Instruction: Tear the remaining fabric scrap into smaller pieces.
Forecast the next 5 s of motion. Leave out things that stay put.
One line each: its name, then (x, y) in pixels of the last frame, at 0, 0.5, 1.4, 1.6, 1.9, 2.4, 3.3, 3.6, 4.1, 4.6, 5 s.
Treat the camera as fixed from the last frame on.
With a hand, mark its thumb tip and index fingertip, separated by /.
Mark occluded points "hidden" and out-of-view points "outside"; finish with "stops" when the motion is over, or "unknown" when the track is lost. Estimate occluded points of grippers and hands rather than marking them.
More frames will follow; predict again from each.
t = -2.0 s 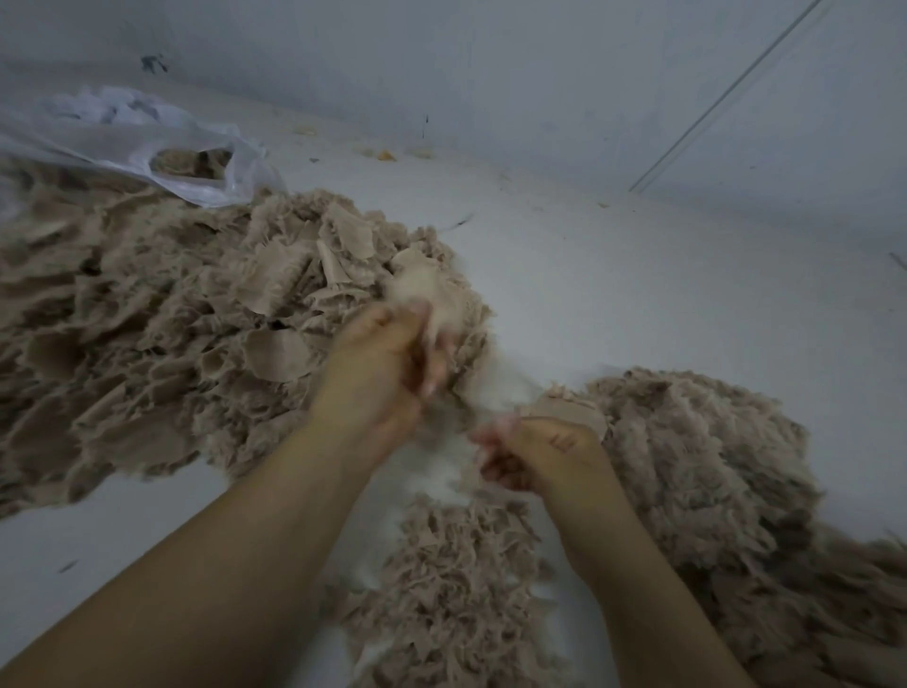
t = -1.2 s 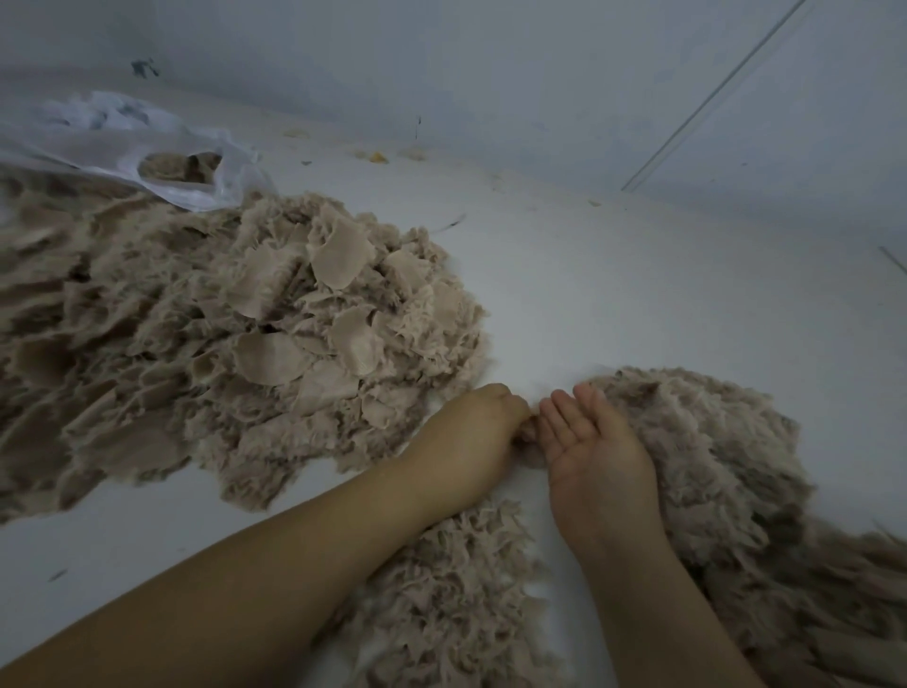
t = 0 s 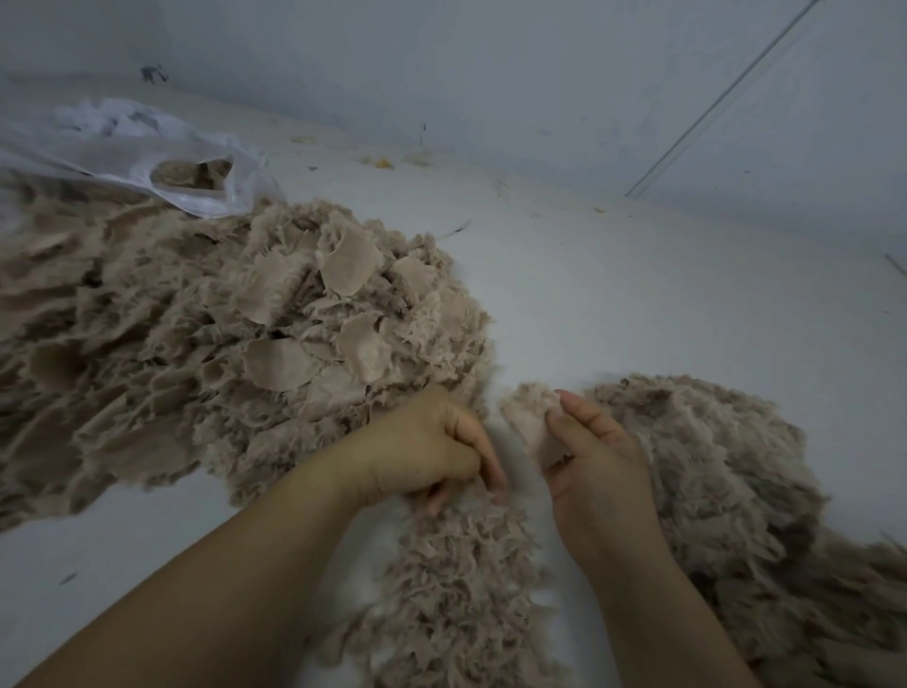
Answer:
beige fabric scrap: (531, 417) (507, 444) (528, 424) (518, 429) (346, 203) hidden hidden hidden hidden hidden hidden
beige fabric scrap: hidden hidden hidden hidden (535, 436) (536, 436) (513, 421) (531, 424) (510, 421) (521, 456) (351, 188)
left hand: (464, 464)/(495, 486) (498, 396)/(485, 425) (477, 527)/(487, 518) (520, 415)/(488, 460) (489, 350)/(467, 301) (517, 423)/(513, 438) (532, 429)/(516, 427) (532, 476)/(506, 498) (494, 377)/(496, 427) (524, 434)/(498, 456) (497, 368)/(505, 333)
right hand: (546, 410)/(546, 397) (513, 420)/(517, 408) (548, 409)/(544, 393) (534, 412)/(538, 393) (583, 408)/(574, 393) (598, 412)/(592, 393) (535, 409)/(537, 396) (548, 409)/(549, 406) (531, 409)/(530, 404) (538, 402)/(525, 429) (608, 405)/(581, 410)

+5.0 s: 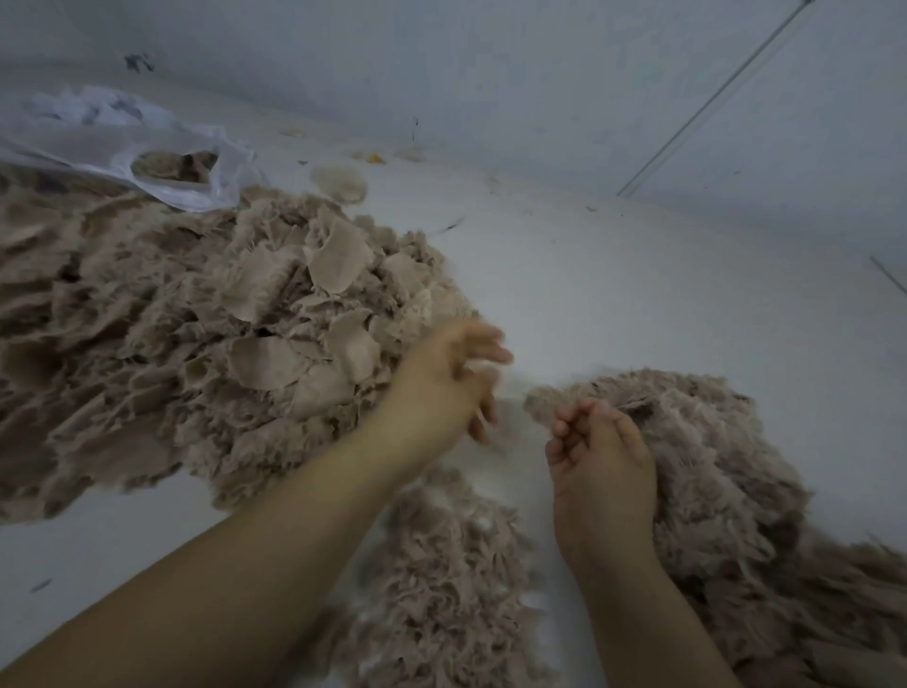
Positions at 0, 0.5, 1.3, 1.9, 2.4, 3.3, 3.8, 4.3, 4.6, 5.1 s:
beige fabric scrap: hidden hidden (509, 437) (496, 415) (487, 393) (371, 271) hidden hidden hidden hidden
left hand: (488, 367)/(496, 332) (531, 439)/(543, 436) (484, 405)/(490, 424) (497, 377)/(495, 404) (484, 391)/(474, 396) (432, 325)/(409, 283) (561, 408)/(581, 377) (569, 425)/(561, 436) (532, 437)/(527, 446) (504, 399)/(506, 404)
right hand: (600, 405)/(572, 410) (597, 404)/(584, 388) (586, 406)/(571, 397) (520, 404)/(507, 433) (545, 388)/(510, 422) (541, 417)/(521, 416) (607, 400)/(590, 376) (613, 402)/(619, 383) (596, 399)/(581, 387) (557, 383)/(543, 384)

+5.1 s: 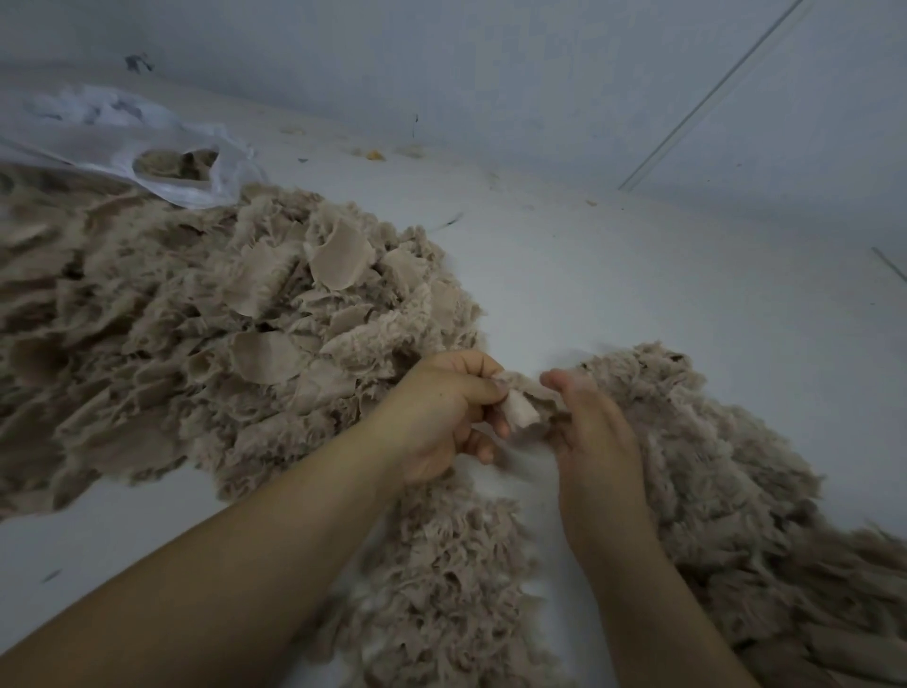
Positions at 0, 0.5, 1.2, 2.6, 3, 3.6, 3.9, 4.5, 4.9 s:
beige fabric scrap: (527, 406) (536, 408) (512, 391) (323, 234) (323, 234) (323, 234) (323, 234) (323, 234) hidden
beige fabric scrap: hidden hidden hidden (504, 414) (509, 410) (502, 432) (495, 426) (475, 394) hidden
left hand: (504, 391)/(505, 396) (521, 403)/(511, 408) (506, 389)/(489, 415) (475, 399)/(479, 422) (493, 395)/(488, 403) (505, 410)/(500, 416) (491, 388)/(493, 418) (461, 374)/(459, 397) (480, 383)/(484, 350)
right hand: (556, 375)/(542, 376) (561, 382)/(536, 417) (540, 386)/(520, 420) (572, 387)/(551, 373) (525, 393)/(516, 426) (522, 391)/(504, 429) (525, 392)/(504, 419) (510, 425)/(488, 430) (588, 383)/(562, 385)

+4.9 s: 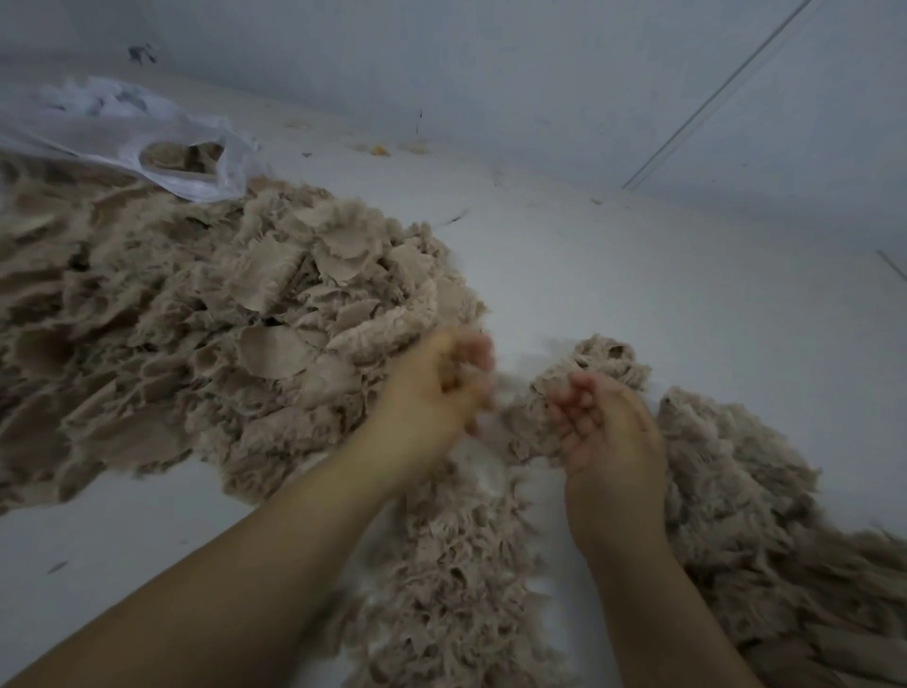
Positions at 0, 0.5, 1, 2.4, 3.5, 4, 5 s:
beige fabric scrap: hidden (523, 424) (537, 426) (513, 412) (323, 276) stops
left hand: (486, 381)/(491, 347) (508, 416)/(518, 421) (510, 423)/(528, 407) (489, 393)/(497, 431) (546, 442)/(552, 440) (517, 455)/(529, 456) (524, 406)/(509, 383)
right hand: (594, 382)/(569, 383) (587, 384)/(561, 375) (599, 381)/(576, 365) (528, 396)/(503, 414) (589, 381)/(561, 367) (579, 389)/(550, 380) (519, 401)/(516, 417)

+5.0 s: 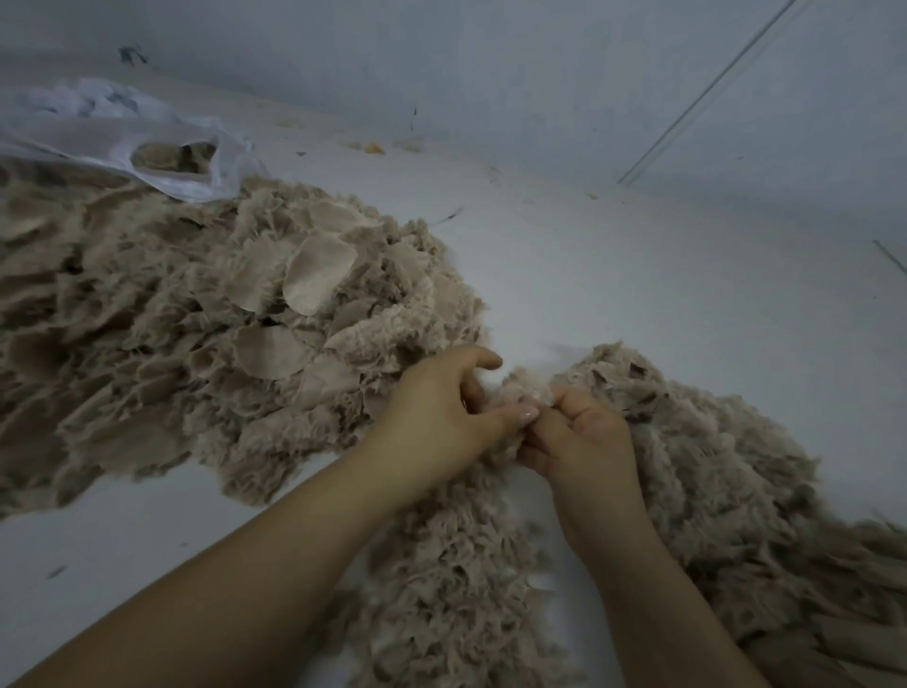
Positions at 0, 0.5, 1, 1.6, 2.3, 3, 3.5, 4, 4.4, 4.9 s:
beige fabric scrap: (519, 394) (449, 339) (337, 242) (324, 286) stops
beige fabric scrap: hidden hidden hidden (517, 417) (520, 392) (520, 397) (513, 400) (513, 443) (507, 414) (470, 362)
left hand: (523, 402)/(508, 379) (428, 331)/(437, 345) (542, 411)/(549, 413) (487, 411)/(486, 425) (514, 414)/(501, 417) (476, 399)/(490, 413) (516, 412)/(504, 436) (500, 398)/(508, 414) (478, 362)/(486, 411) (452, 340)/(464, 350)
right hand: (518, 398)/(515, 413) (506, 419)/(507, 409) (582, 385)/(567, 363) (569, 389)/(560, 374) (524, 397)/(517, 394) (547, 381)/(527, 406) (517, 397)/(515, 402) (508, 397)/(505, 395) (532, 396)/(515, 393) (553, 387)/(531, 398)

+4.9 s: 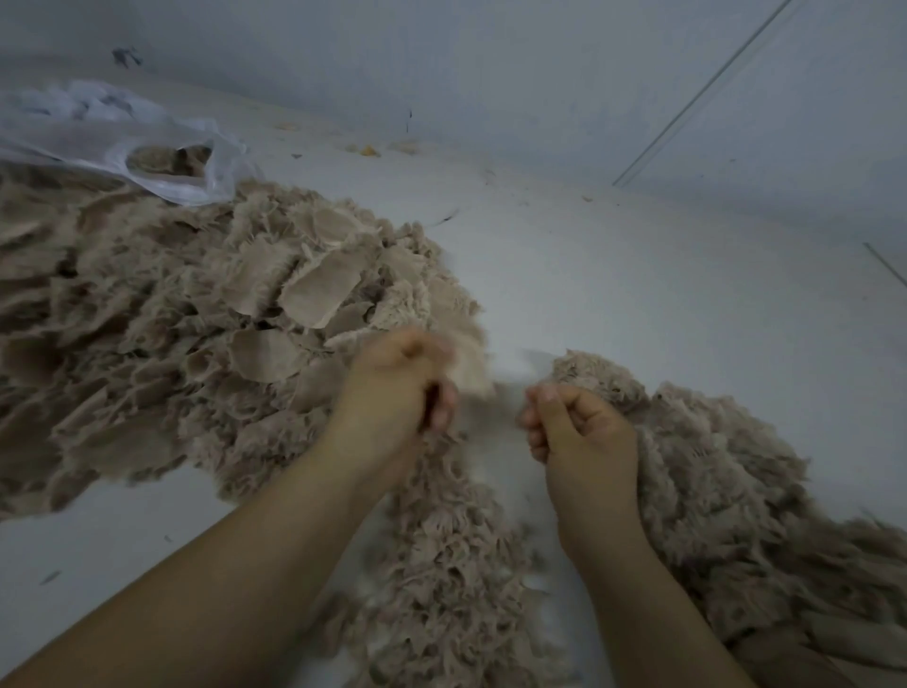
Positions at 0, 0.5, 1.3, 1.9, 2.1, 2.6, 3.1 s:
beige fabric scrap: hidden hidden (517, 411) (522, 401) (513, 404) (502, 410) (486, 405)
left hand: (448, 343)/(459, 352) (538, 399)/(523, 404) (501, 400)/(497, 416) (499, 408)/(489, 424) (498, 406)/(500, 423) (489, 411)/(477, 377) (472, 392)/(464, 412)
right hand: (547, 389)/(526, 400) (577, 381)/(562, 361) (566, 381)/(546, 373) (545, 373)/(523, 403) (528, 400)/(518, 402) (508, 408)/(492, 406) (496, 384)/(481, 429)

